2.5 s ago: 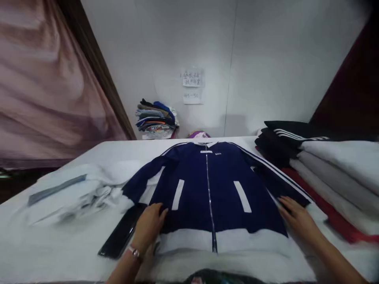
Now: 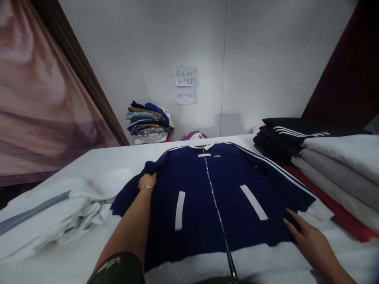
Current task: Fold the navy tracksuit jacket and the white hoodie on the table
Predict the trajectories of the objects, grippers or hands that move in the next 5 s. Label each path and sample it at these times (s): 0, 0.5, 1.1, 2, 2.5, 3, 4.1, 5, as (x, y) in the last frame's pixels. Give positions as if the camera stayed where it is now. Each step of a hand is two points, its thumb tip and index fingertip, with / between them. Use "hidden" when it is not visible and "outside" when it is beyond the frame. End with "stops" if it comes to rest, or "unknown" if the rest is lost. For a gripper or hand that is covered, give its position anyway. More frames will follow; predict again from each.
navy tracksuit jacket with white stripes: (213, 201) (212, 199) (212, 201) (214, 195) (210, 195) (212, 198) (213, 203) (209, 195)
left hand: (156, 172)/(150, 177) (182, 179)/(177, 172) (198, 197)/(194, 186) (242, 206)/(238, 194) (302, 263)/(285, 237) (312, 270)/(296, 251) (174, 196)/(168, 187) (174, 207)/(174, 199)
right hand: (285, 218)/(286, 210) (291, 214)/(290, 202) (300, 190)/(297, 190) (318, 110)/(315, 106) (256, 168)/(257, 172) (265, 162)/(266, 158) (253, 188)/(249, 180) (261, 160)/(263, 156)

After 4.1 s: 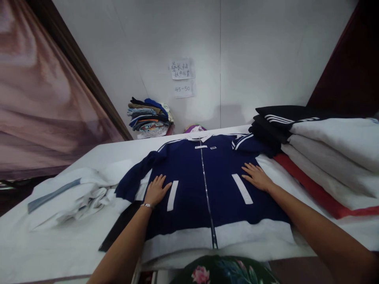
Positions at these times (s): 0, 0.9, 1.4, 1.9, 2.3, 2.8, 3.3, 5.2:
navy tracksuit jacket with white stripes: (206, 189) (203, 183) (203, 180) (204, 180) (204, 180) (203, 181) (209, 186) hidden
left hand: (169, 184)/(165, 176) (169, 193)/(170, 186) (165, 195)/(172, 189) unknown
right hand: (243, 176)/(241, 168) (252, 149)/(255, 146) (249, 145)/(247, 142) (238, 147)/(235, 148) (258, 135)/(255, 134) (251, 138)/(251, 137) (260, 162)/(260, 151) (215, 183)/(214, 174)

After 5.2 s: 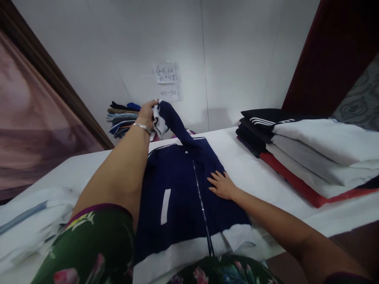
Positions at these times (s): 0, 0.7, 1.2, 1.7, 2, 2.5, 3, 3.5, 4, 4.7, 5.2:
navy tracksuit jacket with white stripes: hidden (186, 199) (184, 202) (185, 195) (183, 191) (185, 188) (190, 194) (190, 192) (190, 194) (190, 196) (189, 192)
right hand: (209, 188)/(207, 179) (192, 178)/(193, 167) (214, 157)/(208, 159) (221, 168)/(214, 167) (224, 170)/(217, 163) (226, 169)/(218, 169) (226, 178)/(221, 164) (227, 179)/(226, 165) (227, 179)/(227, 166) (228, 180)/(231, 170) (233, 206)/(234, 185)

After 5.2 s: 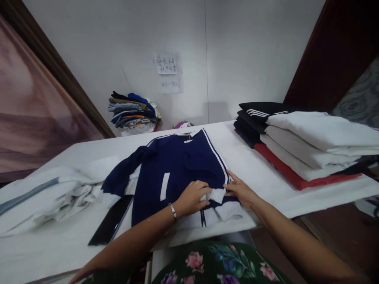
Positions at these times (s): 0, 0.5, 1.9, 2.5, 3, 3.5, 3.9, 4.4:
navy tracksuit jacket with white stripes: (185, 172) (183, 177) (182, 182) stops
left hand: (210, 204)/(213, 193) (225, 220)/(221, 207) (200, 160)/(193, 154) (200, 160)/(194, 154) (201, 160)/(194, 154) (199, 163)/(193, 158) (196, 193)/(193, 180) (189, 205)/(190, 197)
right hand: (224, 185)/(227, 170) (236, 191)/(233, 180) (208, 164)/(209, 153) (206, 167)/(209, 159) (210, 175)/(212, 165) (211, 181)/(212, 170) (213, 193)/(210, 180) (220, 230)/(209, 206)

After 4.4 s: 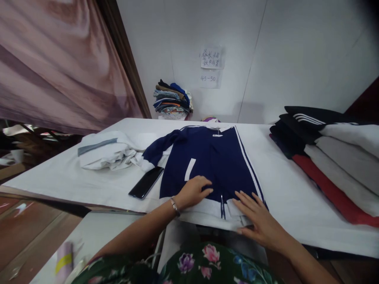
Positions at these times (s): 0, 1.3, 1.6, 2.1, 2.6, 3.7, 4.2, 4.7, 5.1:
navy tracksuit jacket with white stripes: (207, 166) (204, 168) (205, 168) (204, 168) (206, 168) (203, 166) (203, 174) (203, 166) (206, 166)
left hand: (212, 191)/(213, 184) (163, 152)/(160, 147) (153, 155)/(147, 154) (166, 159)/(171, 157) (168, 156)/(162, 160) (166, 137)/(175, 134) (206, 160)/(206, 145) (173, 177)/(169, 166) (167, 183)/(163, 173)
right hand: (239, 224)/(232, 199) (229, 207)/(226, 189) (230, 207)/(226, 189) (230, 207)/(227, 189) (229, 206)/(226, 188) (227, 180)/(222, 172) (204, 149)/(199, 151) (224, 114)/(222, 110) (231, 91)/(229, 86)

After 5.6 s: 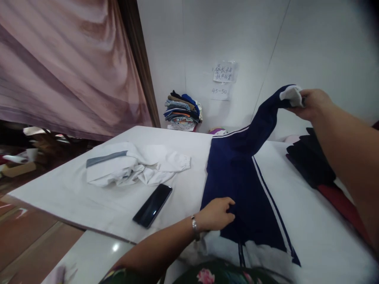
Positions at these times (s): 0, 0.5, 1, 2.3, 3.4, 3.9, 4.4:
navy tracksuit jacket with white stripes: (240, 193) (243, 196) (241, 195) (230, 193) (199, 191) (227, 194) (228, 190)
left hand: (232, 218)/(234, 206) (232, 196)/(231, 195) (215, 180)/(221, 184) (207, 192)/(208, 182) (172, 179)/(182, 173) (205, 160)/(208, 156) (213, 179)/(213, 170)
right hand: (292, 97)/(292, 92) (283, 111)/(277, 105) (220, 224)/(205, 215) (254, 184)/(253, 183) (262, 164)/(265, 163) (346, 254)/(351, 246) (313, 229)/(313, 218)

